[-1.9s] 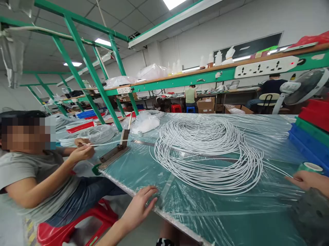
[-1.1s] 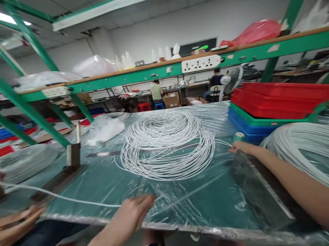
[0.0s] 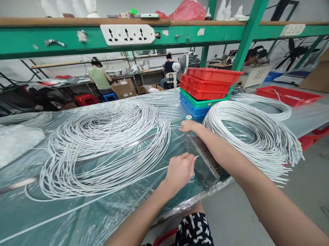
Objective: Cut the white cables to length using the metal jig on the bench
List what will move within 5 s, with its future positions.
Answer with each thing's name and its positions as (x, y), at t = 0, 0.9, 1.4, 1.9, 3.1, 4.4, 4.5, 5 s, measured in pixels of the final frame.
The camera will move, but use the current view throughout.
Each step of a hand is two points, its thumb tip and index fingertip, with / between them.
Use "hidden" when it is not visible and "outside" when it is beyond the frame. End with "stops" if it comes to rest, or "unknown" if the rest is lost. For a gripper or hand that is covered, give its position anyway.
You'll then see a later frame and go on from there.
white cable: (87, 203) (99, 197) (104, 189) (100, 194) (95, 198) (99, 197) (99, 197) (101, 195)

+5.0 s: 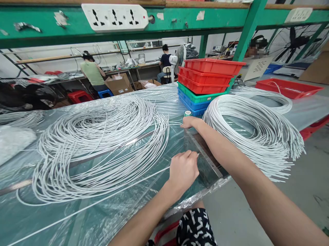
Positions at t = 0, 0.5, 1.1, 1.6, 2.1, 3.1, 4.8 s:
white cable: (91, 206) (92, 205) (90, 205) outside hidden (111, 206) hidden
left hand: (193, 156)/(194, 163) (193, 156)/(194, 163) (193, 156)/(194, 163) (188, 208)/(196, 209) unknown
right hand: (182, 127)/(184, 125) (181, 127)/(184, 126) (181, 127)/(184, 127) (175, 122)/(180, 126) outside (172, 114)/(176, 117) (176, 129)/(186, 131)

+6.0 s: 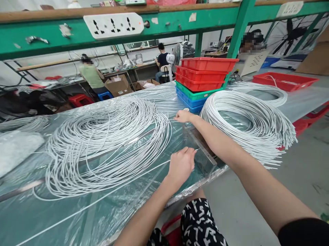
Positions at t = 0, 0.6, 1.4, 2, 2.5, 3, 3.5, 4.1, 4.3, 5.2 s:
white cable: (98, 201) (104, 201) (99, 203) (96, 203) (95, 203) (94, 202) (94, 201) (94, 201) (94, 201) (123, 198)

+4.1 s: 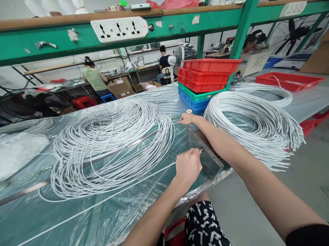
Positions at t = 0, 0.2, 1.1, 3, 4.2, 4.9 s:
white cable: (100, 202) (100, 202) (129, 200) (135, 184) hidden hidden
left hand: (197, 152)/(198, 159) (198, 152)/(197, 159) (198, 152)/(198, 158) (74, 204)/(83, 199) outside unknown
right hand: (179, 122)/(183, 125) (179, 122)/(183, 125) (179, 122)/(183, 125) (165, 111)/(167, 116) unknown

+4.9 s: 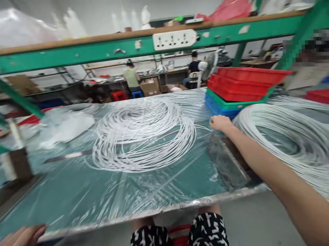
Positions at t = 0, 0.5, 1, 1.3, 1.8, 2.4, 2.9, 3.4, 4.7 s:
white cable: (17, 220) (112, 190) (148, 173) (153, 168) (156, 164) stops

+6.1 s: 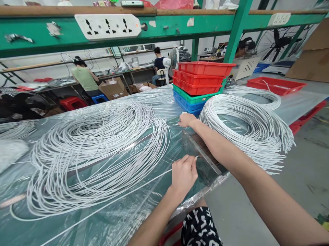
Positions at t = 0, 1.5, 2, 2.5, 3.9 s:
white cable: (108, 205) outside (129, 192) hidden hidden
left hand: (194, 159)/(195, 165) (112, 204)/(130, 206) (97, 198)/(108, 192) (145, 178)/(134, 157) (143, 172)/(141, 161)
right hand: (179, 123)/(180, 122) (112, 185)/(125, 201) (157, 124)/(160, 125) (166, 143)/(167, 141) (145, 161)/(145, 162)

